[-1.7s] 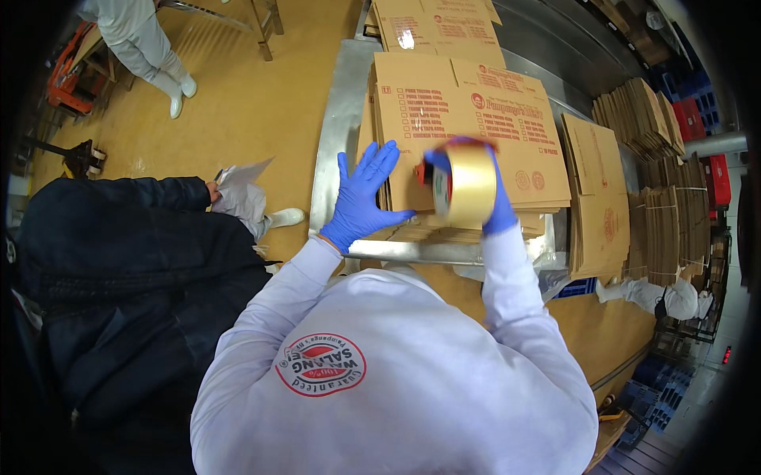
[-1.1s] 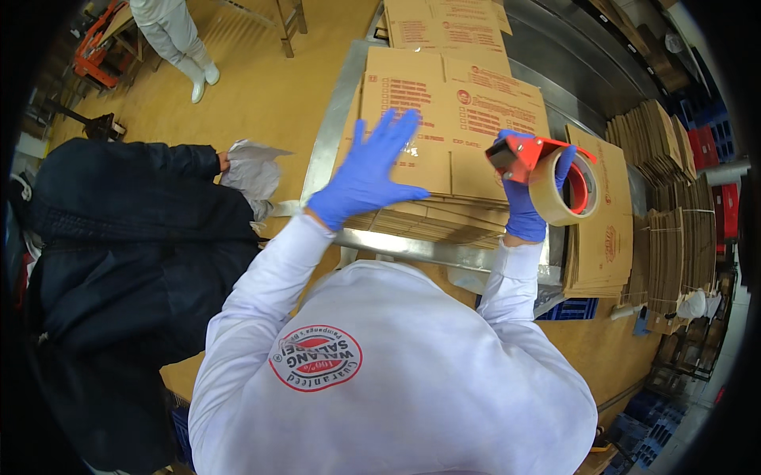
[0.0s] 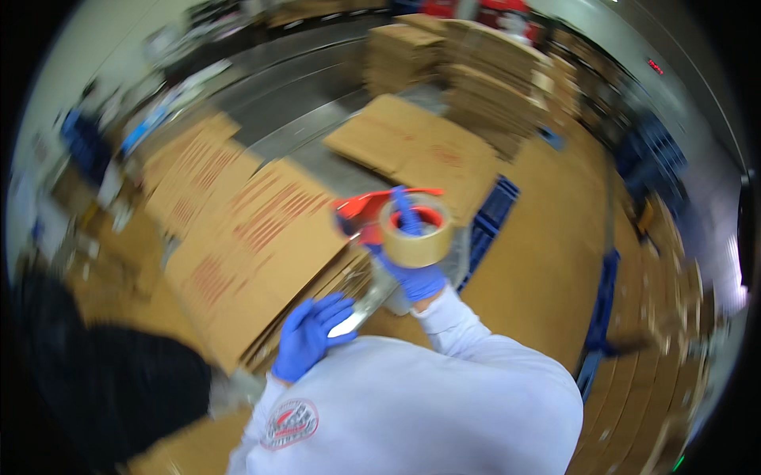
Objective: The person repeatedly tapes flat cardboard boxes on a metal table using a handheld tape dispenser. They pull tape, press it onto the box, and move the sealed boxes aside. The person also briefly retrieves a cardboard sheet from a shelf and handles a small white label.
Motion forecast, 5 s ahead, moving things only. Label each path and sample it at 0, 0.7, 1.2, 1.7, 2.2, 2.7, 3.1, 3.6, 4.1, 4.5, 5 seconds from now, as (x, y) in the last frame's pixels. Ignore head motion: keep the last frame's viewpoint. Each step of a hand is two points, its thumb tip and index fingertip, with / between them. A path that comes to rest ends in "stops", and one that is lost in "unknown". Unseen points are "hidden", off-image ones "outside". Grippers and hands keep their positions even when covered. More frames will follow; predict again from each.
red tape dispenser with tape roll: (398, 223) (211, 267) (264, 319) (232, 280) (303, 235) (212, 246) (218, 257) (233, 282) (276, 273) (371, 229) (376, 175)
flat cardboard box with red print: (256, 255) (256, 255) (256, 255) (256, 255) (204, 190) (195, 188) stops
flat cardboard box with red print: hidden hidden hidden hidden (236, 263) (236, 263) (236, 263) (236, 263) (236, 263) (249, 258) (181, 227)
left hand: (305, 299)/(336, 294) (264, 340)/(214, 312) (263, 336)/(216, 311) (265, 333)/(218, 308) (195, 252)/(158, 243) (273, 329)/(225, 305) (274, 323)/(226, 308) (276, 326)/(226, 311) (268, 333)/(220, 312) (298, 286)/(270, 253) (233, 248)/(222, 233)
right hand: (367, 239)/(397, 191) (193, 255)/(191, 246) (240, 314)/(242, 301) (223, 258)/(215, 262) (289, 217)/(279, 227) (194, 235)/(186, 214) (202, 251)/(198, 247) (220, 285)/(216, 284) (276, 264)/(262, 288) (384, 206)/(352, 238) (378, 151)/(349, 148)

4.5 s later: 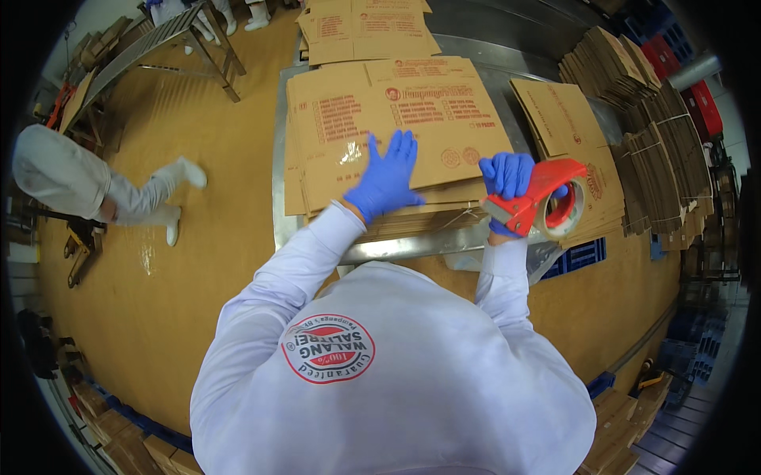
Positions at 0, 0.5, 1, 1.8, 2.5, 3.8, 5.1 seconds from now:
red tape dispenser with tape roll: (543, 202) (573, 161) (479, 101) (352, 198) (415, 160) (374, 192) (553, 185)
flat cardboard box with red print: (398, 128) (357, 48) (384, 128) (365, 36) stops
flat cardboard box with red print: hidden hidden hidden hidden hidden (376, 121) (404, 136)
left hand: (416, 186)/(417, 139) (416, 109)/(407, 86) (345, 207)/(310, 157) (337, 213)/(310, 166) (334, 184)/(304, 139) (347, 205)/(318, 161) (421, 189)/(425, 160)
right hand: (570, 195)/(521, 193) (593, 146)/(567, 118) (461, 70)/(460, 49) (339, 170)/(340, 168) (390, 160)/(375, 156) (350, 188)/(352, 166) (566, 186)/(516, 178)

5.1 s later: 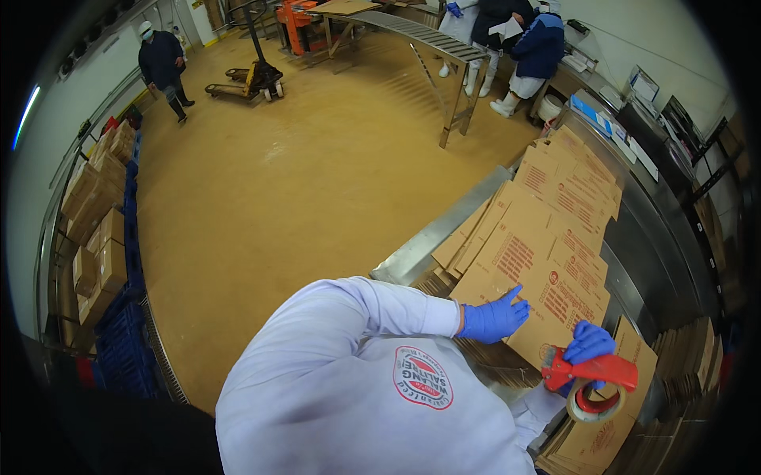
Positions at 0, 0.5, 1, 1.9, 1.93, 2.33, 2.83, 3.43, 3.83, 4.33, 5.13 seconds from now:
red tape dispenser with tape roll: (592, 385) (610, 353) (582, 332) (472, 307) (471, 309) (491, 251) (549, 329) (520, 232) (487, 286) (500, 241) outside
flat cardboard box with red print: (535, 283) (566, 226) (534, 265) (547, 273) (547, 273) (547, 273) (576, 193) (569, 189) stops
left hand: (505, 327)/(526, 311) (554, 295)/(555, 287) (473, 272)/(489, 238) (448, 298)/(470, 252) (449, 298)/(471, 252) (457, 295)/(479, 247) (523, 235)/(528, 186) (468, 293)/(483, 240) (463, 288)/(477, 241) (461, 288)/(479, 242) (520, 308)/(554, 272)
right hand: (599, 391)/(575, 364) (625, 353)/(624, 329) (565, 318)/(597, 319) (473, 281)/(487, 283) (478, 279)/(490, 280) (511, 239)/(498, 237) (562, 310)/(550, 301) (528, 209)/(531, 202) (495, 263)/(499, 258) (499, 238)/(499, 235) outside

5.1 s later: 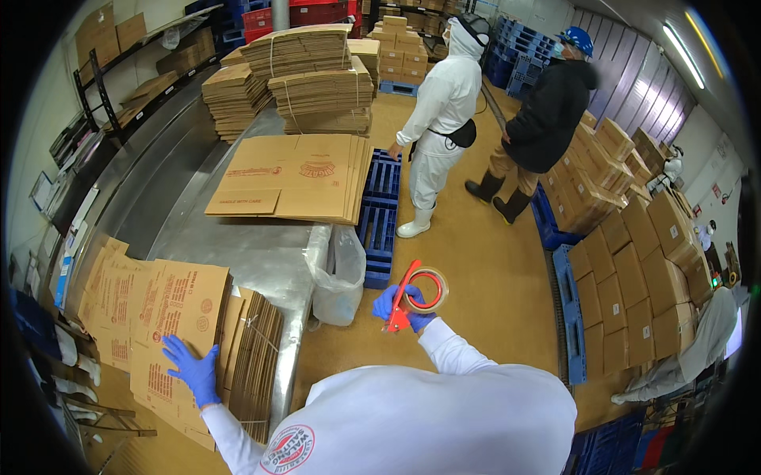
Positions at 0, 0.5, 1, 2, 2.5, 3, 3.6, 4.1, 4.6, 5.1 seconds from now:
red tape dispenser with tape roll: (416, 294) (396, 291) (334, 315) (204, 342) (133, 409) (169, 424) (169, 407) (181, 419) (173, 409) (186, 409)
flat cardboard box with red print: (178, 338) (173, 327) (151, 354) (178, 353) (183, 346) stops
left hand: (212, 353)/(170, 336) (214, 373)/(188, 354) (179, 377)/(183, 365) (232, 389)/(198, 368) (232, 438)/(189, 435) (234, 432)/(198, 429) (236, 428)/(198, 422) (130, 394)/(111, 387) (168, 377)/(146, 364) unknown
right hand: (400, 297)/(393, 304) (387, 285)/(381, 295) (333, 305)/(330, 320) (222, 306)/(234, 336) (120, 396)/(112, 387) (164, 408)/(159, 405) (178, 406)/(173, 400) (173, 403)/(183, 400) (177, 404)/(180, 399) (191, 410)/(193, 408)

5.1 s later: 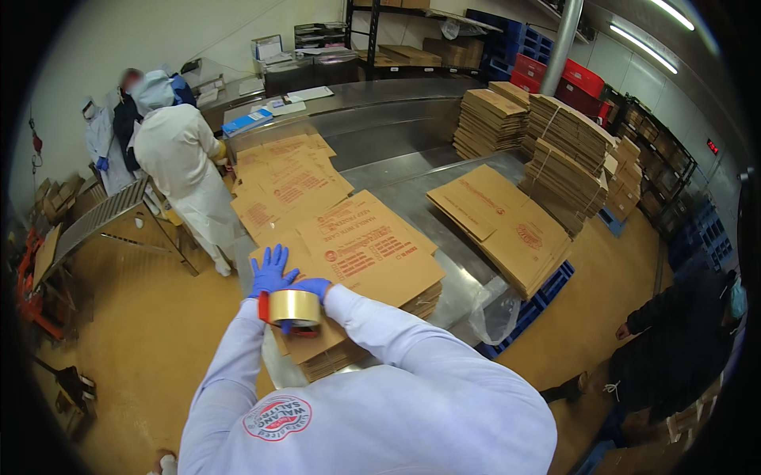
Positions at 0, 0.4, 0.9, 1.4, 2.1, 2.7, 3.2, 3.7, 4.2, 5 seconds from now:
red tape dispenser with tape roll: (290, 310) (310, 273) (299, 284) (318, 281) (311, 286) stops
right hand: (286, 312)/(286, 311) (318, 265)/(335, 256) (314, 278)/(340, 263) (341, 279)/(356, 264) (334, 287)/(352, 267) (325, 250)/(342, 222) (268, 139)/(279, 147) (213, 117)/(215, 124) (200, 101)/(197, 105) (80, 308)/(91, 301)

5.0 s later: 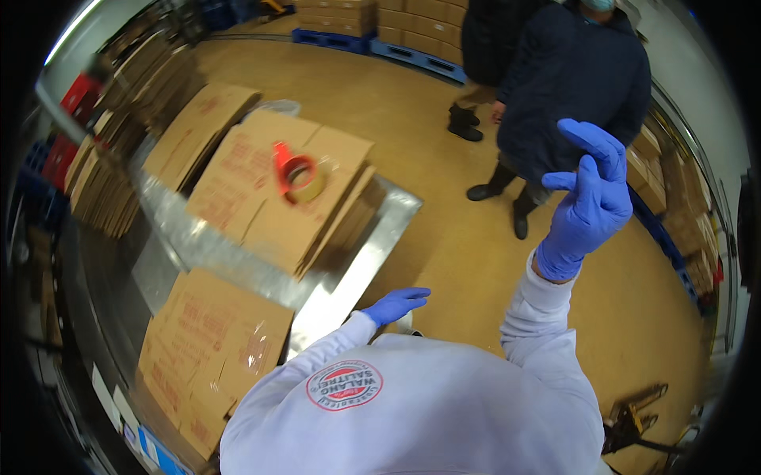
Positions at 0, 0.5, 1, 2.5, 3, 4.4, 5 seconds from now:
left hand: (425, 302)/(427, 293) (447, 196)/(449, 199) (395, 125)/(399, 128) (232, 84)/(232, 89) (207, 70)/(207, 73) (173, 55)/(173, 56) (163, 72)/(164, 74)
right hand: (578, 161)/(555, 175) (421, 84)/(423, 88) (487, 152)/(488, 150) (282, 46)/(285, 47) (263, 45)/(265, 45) (222, 33)/(224, 32) (163, 17)/(164, 17)

